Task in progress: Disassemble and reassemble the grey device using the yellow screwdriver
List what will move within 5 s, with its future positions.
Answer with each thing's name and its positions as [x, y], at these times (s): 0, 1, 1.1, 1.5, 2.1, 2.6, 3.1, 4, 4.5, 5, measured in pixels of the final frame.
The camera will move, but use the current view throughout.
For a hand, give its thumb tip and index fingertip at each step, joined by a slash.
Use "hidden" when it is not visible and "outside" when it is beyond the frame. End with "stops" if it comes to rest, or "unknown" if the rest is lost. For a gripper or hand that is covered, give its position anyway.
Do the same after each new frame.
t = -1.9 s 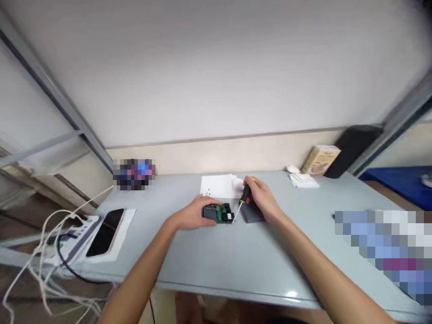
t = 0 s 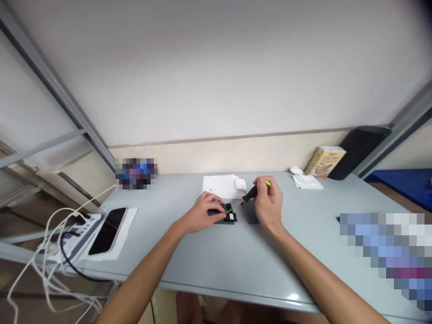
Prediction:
left hand: [225, 217]/[225, 217] [210, 196]/[211, 201] [211, 197]/[212, 202] [212, 198]/[212, 203] [209, 198]/[212, 200] [210, 198]/[213, 201] [211, 198]/[213, 200] [212, 200]/[212, 204] stops

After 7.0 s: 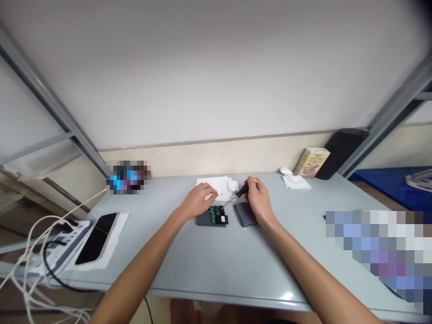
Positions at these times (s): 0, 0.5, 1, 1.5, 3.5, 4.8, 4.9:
yellow and black screwdriver: [242, 190] [243, 190] [246, 189] [226, 193] hidden [230, 211] [230, 211]
left hand: [216, 195]/[218, 198] [221, 226]/[225, 211] [214, 226]/[218, 206] [207, 216]/[210, 205] [221, 222]/[224, 209] [209, 229]/[215, 208] [209, 230]/[215, 208]
right hand: [250, 176]/[245, 185] [250, 176]/[246, 185] [253, 174]/[248, 183] [232, 184]/[230, 188] unknown

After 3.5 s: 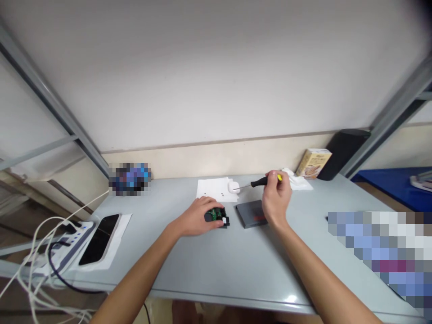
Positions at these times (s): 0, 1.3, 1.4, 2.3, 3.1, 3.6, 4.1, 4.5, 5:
yellow and black screwdriver: hidden [231, 213] [231, 212] [238, 211] [256, 233] [261, 233] [261, 230] [265, 228] [266, 227]
green circuit board: [217, 215] [215, 216] [215, 216] [221, 214] [222, 248] stops
left hand: [222, 223]/[225, 211] [210, 231]/[216, 209] [210, 231]/[216, 209] [210, 232]/[214, 207] [216, 233]/[222, 208] [223, 239]/[226, 214] [220, 222]/[220, 210] [210, 213]/[216, 212] [208, 210]/[214, 214]

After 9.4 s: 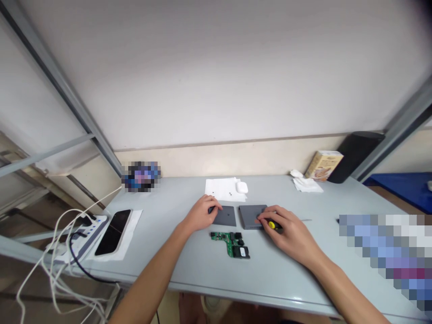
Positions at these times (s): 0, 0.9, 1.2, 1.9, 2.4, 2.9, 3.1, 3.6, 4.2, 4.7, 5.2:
yellow and black screwdriver: [276, 225] [277, 225] [277, 225] [276, 225] [276, 225] [276, 224] [276, 225] [276, 225] [276, 225] [269, 241] [263, 240]
green circuit board: [232, 244] [232, 244] [232, 244] [232, 244] [232, 244] [232, 244] [232, 244] [232, 244] [232, 244] [232, 244] [232, 233]
left hand: [218, 207]/[223, 212] [217, 207]/[223, 212] [217, 207]/[223, 212] [217, 207]/[223, 213] [216, 208]/[222, 213] [217, 208]/[223, 213] [217, 207]/[223, 213] [217, 207]/[223, 213] [218, 208]/[223, 213] [215, 202]/[218, 207] [210, 198]/[212, 202]
right hand: [263, 220]/[259, 222] [264, 220]/[259, 222] [264, 220]/[259, 222] [264, 221]/[259, 222] [264, 220]/[259, 221] [264, 221]/[259, 221] [264, 220]/[259, 221] [264, 220]/[259, 222] [264, 220]/[259, 221] [255, 237]/[249, 232] [246, 240]/[237, 230]

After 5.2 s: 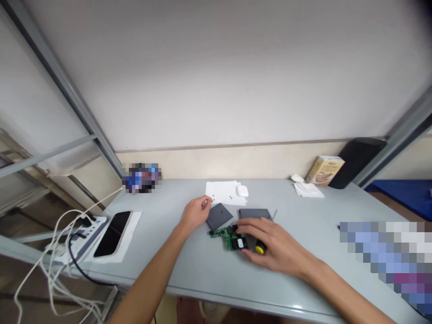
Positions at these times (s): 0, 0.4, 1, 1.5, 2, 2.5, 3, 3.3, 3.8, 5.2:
yellow and black screwdriver: [262, 245] [252, 229] [262, 243] [268, 267] [265, 248] [239, 228] [239, 229] [239, 231] [241, 230] [251, 190]
green circuit board: [231, 238] [231, 226] [244, 244] [242, 258] [237, 236] [223, 218] [224, 218] [223, 221] [224, 221] [229, 222]
left hand: [209, 201]/[211, 205] [211, 205]/[214, 209] [212, 211]/[220, 213] [211, 210]/[219, 213] [211, 206]/[214, 210] [209, 205]/[217, 201] [209, 205]/[218, 203] [208, 205]/[217, 203] [209, 207]/[219, 206] [235, 235]/[236, 216]
right hand: [245, 245]/[237, 234] [244, 227]/[234, 228] [267, 244]/[249, 242] [263, 268]/[247, 262] [250, 250]/[242, 241] [229, 228]/[227, 221] [228, 229]/[228, 222] [227, 233]/[227, 226] [229, 232]/[227, 224] [256, 181]/[251, 189]

